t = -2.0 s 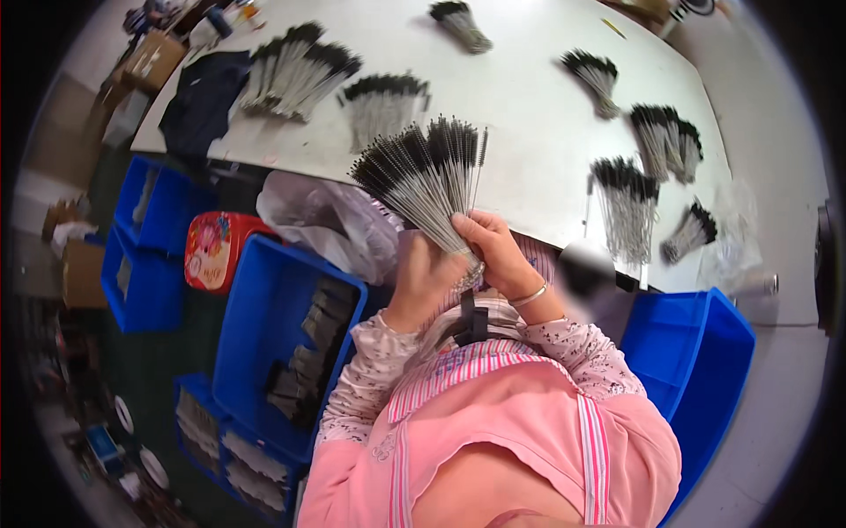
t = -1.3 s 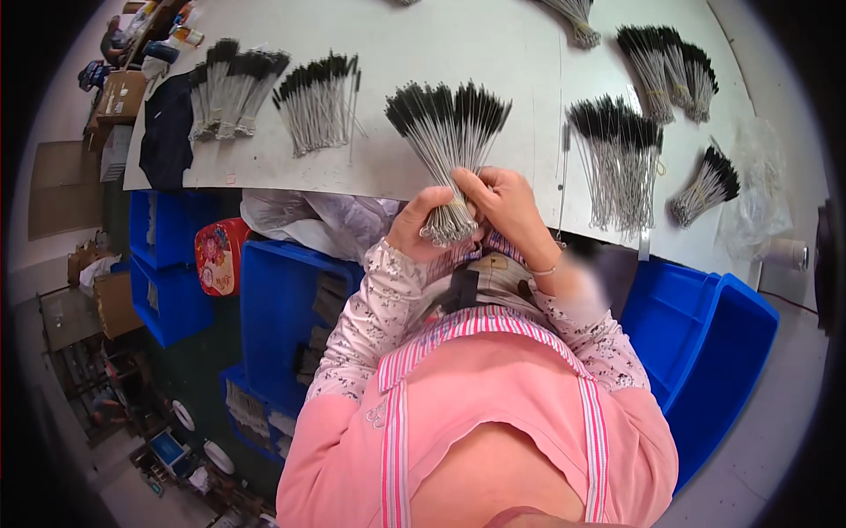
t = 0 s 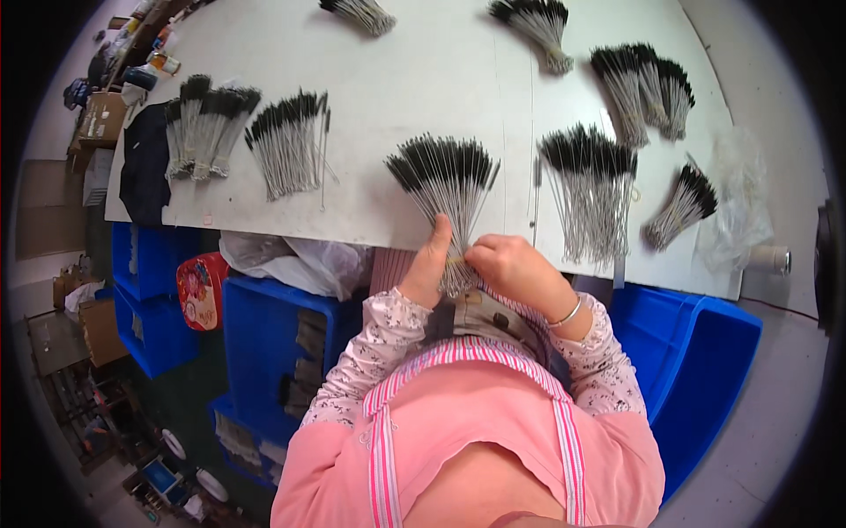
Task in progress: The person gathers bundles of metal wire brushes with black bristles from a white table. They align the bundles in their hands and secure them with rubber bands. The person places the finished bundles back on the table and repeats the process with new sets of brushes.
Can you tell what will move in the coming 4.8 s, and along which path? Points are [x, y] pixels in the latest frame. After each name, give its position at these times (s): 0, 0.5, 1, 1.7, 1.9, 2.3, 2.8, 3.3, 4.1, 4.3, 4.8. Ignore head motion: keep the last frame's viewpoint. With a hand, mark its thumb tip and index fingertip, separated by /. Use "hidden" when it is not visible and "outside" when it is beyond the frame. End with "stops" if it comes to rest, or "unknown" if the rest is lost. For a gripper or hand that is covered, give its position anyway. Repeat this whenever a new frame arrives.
bundle of black-bristled wire brushes: [449, 198] [447, 187] [453, 209] [456, 214] [450, 209] [442, 203] [432, 202] [405, 194] [357, 194] [360, 201] [357, 213]
yellow rubber band: [455, 260] [451, 246] [462, 266] [475, 274] [475, 272] [471, 276] [452, 281] [462, 272] [442, 256] [441, 267] [434, 280]
left hand: [436, 213]/[468, 222] [447, 216]/[456, 214] [457, 231]/[462, 235] [471, 243]/[476, 247] [471, 241]/[478, 237] [469, 244]/[471, 248] [458, 244]/[460, 239] [446, 223]/[447, 205] [413, 194]/[406, 198] [404, 197]/[396, 198] [407, 210]/[401, 215]
right hand: [480, 265]/[477, 262] [474, 243]/[474, 239] [482, 265]/[482, 270] [482, 261]/[493, 268] [483, 266]/[497, 273] [473, 287]/[489, 280] [460, 303]/[481, 289] [470, 280]/[491, 279] [449, 272]/[463, 265] [443, 282]/[449, 277] [449, 280]/[454, 279]

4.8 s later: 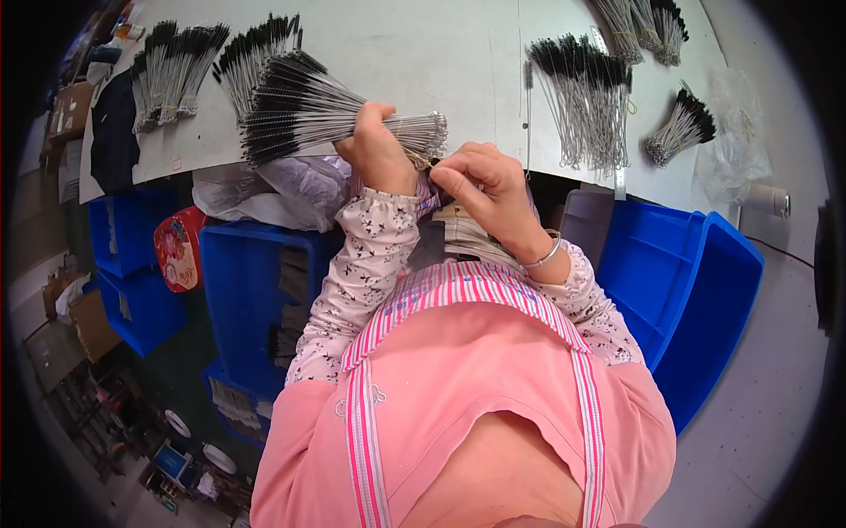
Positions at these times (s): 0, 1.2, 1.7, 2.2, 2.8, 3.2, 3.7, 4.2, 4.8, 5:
bundle of black-bristled wire brushes: [330, 116] [338, 119] [355, 85] [323, 110] [406, 90] [420, 111] [419, 115] [414, 116] [417, 101] [412, 105]
yellow rubber band: [422, 162] [411, 165] [442, 130] [414, 166] [580, 119] [640, 111] stops
left hand: [386, 107]/[380, 117] [352, 101]/[357, 102] [392, 110]/[397, 82] [359, 96]/[357, 89] [440, 122]/[437, 104] [437, 129]/[454, 134] [436, 131]/[446, 133] [449, 173]/[456, 161] [457, 140]/[459, 142] [456, 146]/[459, 141]
right hand: [438, 174]/[444, 174] [434, 190]/[437, 185] [455, 131]/[448, 130] [431, 192]/[433, 183] [662, 115]/[662, 109] [522, 106]/[515, 112] [446, 109]/[432, 131] [450, 118]/[445, 128] [459, 109]/[457, 115] [463, 108]/[464, 119]

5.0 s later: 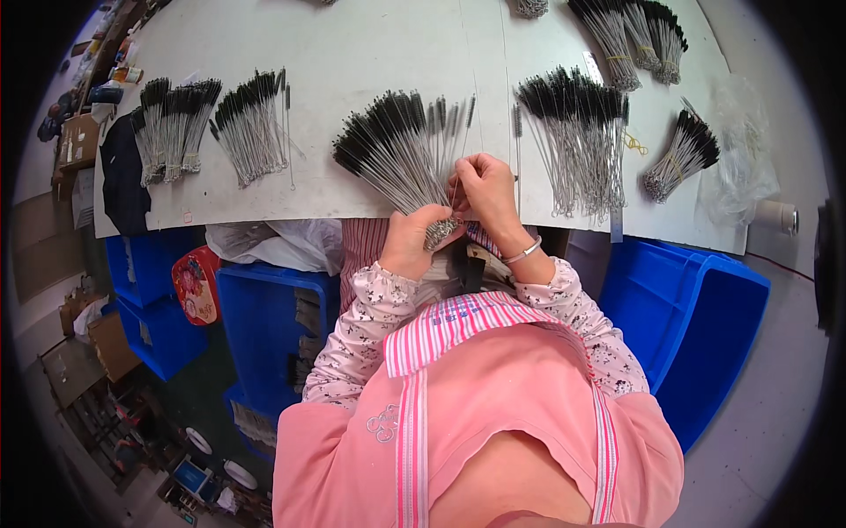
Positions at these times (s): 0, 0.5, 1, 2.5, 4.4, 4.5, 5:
bundle of black-bristled wire brushes: [403, 165] [400, 168] [391, 171] [384, 173] [451, 138] [448, 138] [471, 131]
smaller bundle of black-bristled wire brushes: hidden hidden hidden hidden [347, 153] [347, 152] [334, 138]
left hand: [447, 207]/[450, 201] [430, 214]/[444, 209] [417, 223]/[443, 205] [404, 223]/[426, 200] [405, 168]/[400, 152] [406, 167]/[401, 151] [391, 145]/[394, 138]
right hand: [455, 163]/[457, 172] [459, 162]/[458, 166] [454, 167]/[469, 160] [454, 160]/[470, 139] [417, 161]/[425, 149] [416, 161]/[424, 150] [438, 144]/[443, 131]

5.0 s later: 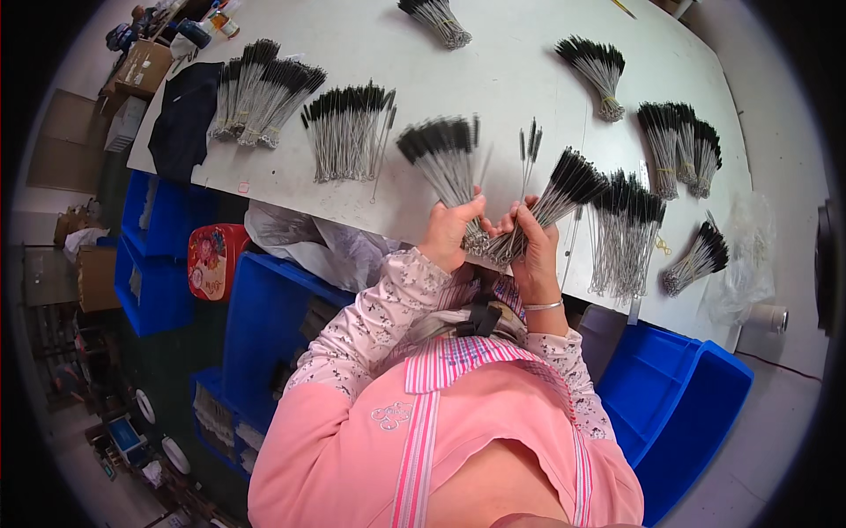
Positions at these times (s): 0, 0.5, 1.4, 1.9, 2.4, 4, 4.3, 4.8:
bundle of black-bristled wire brushes: [549, 205] [564, 190] [509, 223] [497, 182] [485, 183] [489, 229] [482, 206] [470, 203]
smaller bundle of black-bristled wire brushes: [448, 172] [422, 98] [419, 121] stops
left hand: [480, 196]/[482, 190] [426, 135]/[398, 124] [484, 251]/[530, 247] [531, 185]/[522, 170] [525, 159]/[519, 146] [483, 296]/[491, 268] [491, 261]/[490, 242] [488, 253]/[483, 226]
right hand: [521, 207]/[524, 198] [533, 202]/[542, 197] [501, 232]/[489, 213] [599, 157]/[563, 151] [480, 112]/[470, 102] [578, 158]/[509, 150] [501, 206]/[491, 214] [505, 205]/[493, 208]

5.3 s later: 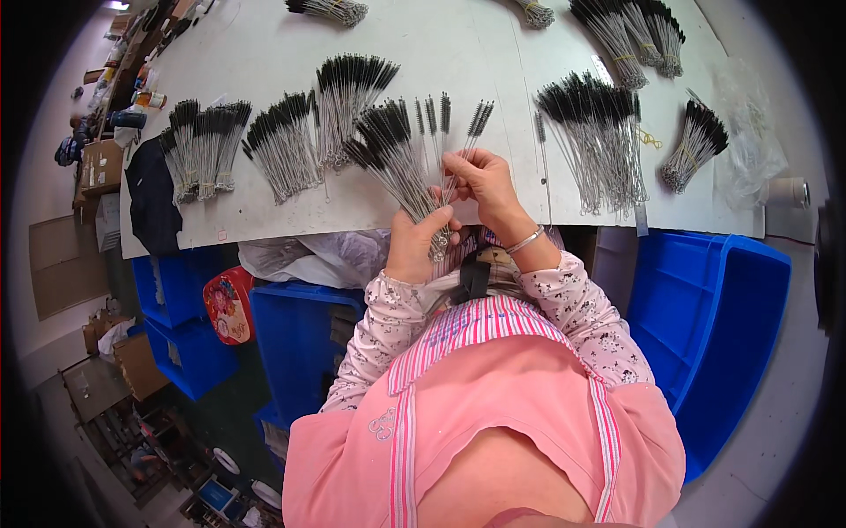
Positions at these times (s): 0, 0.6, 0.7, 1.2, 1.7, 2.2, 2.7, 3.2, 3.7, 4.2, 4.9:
bundle of black-bristled wire brushes: [412, 174] [408, 176] [409, 175] [405, 178] [421, 195] [423, 194] [425, 192] [425, 190] [426, 187] stops
left hand: [448, 208]/[438, 192] [441, 213]/[432, 196] [441, 212]/[433, 197] [447, 213]/[436, 200] [454, 225]/[454, 215] [455, 225]/[458, 213] [455, 223]/[452, 212] [451, 219]/[442, 206] [447, 215]/[440, 200] [450, 218]/[437, 193] [444, 213]/[436, 196]
right hand: [449, 155]/[449, 164] [444, 159]/[445, 164] [445, 159]/[446, 164] [447, 161]/[446, 167] [454, 159]/[461, 166] [453, 173]/[455, 180] [440, 176]/[445, 188] [437, 181]/[441, 187] [443, 184]/[444, 189] [446, 184]/[447, 183] [449, 178]/[448, 180]

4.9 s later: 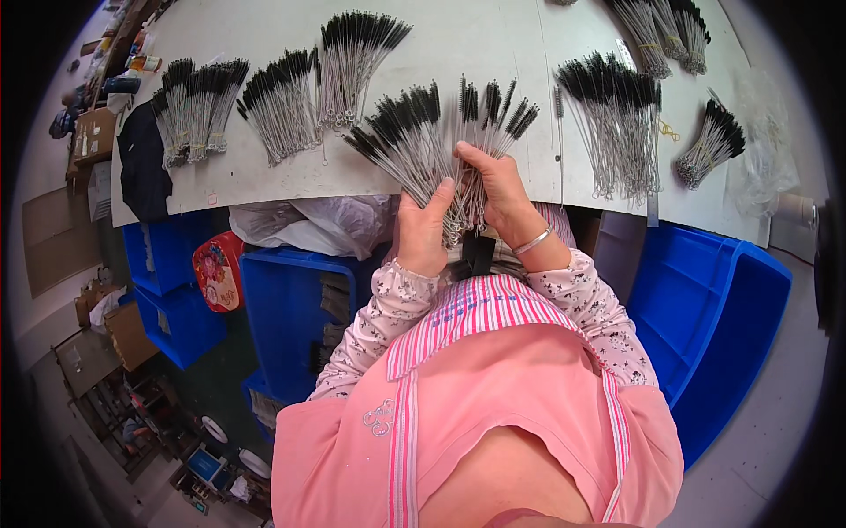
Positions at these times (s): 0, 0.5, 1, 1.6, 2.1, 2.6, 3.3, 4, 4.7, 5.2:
bundle of black-bristled wire brushes: [440, 153] [441, 150] [443, 149] [450, 147] [454, 146] [453, 146] [462, 141] [464, 146] [467, 155] [484, 114]
left hand: [452, 182]/[443, 164] [458, 186]/[438, 159] [456, 185]/[437, 159] [440, 177]/[441, 164] [436, 176]/[442, 164] [440, 177]/[441, 167] [455, 182]/[447, 171] [434, 175]/[431, 177] [464, 199]/[473, 195] [497, 193]/[476, 157]
right hand: [459, 146]/[457, 148] [457, 150]/[454, 150] [459, 147]/[456, 143] [460, 152]/[456, 151] [452, 154]/[449, 150] [461, 149]/[459, 148] [459, 151]/[452, 146] [459, 150]/[453, 148] [452, 168]/[433, 150] [443, 143]/[460, 131]

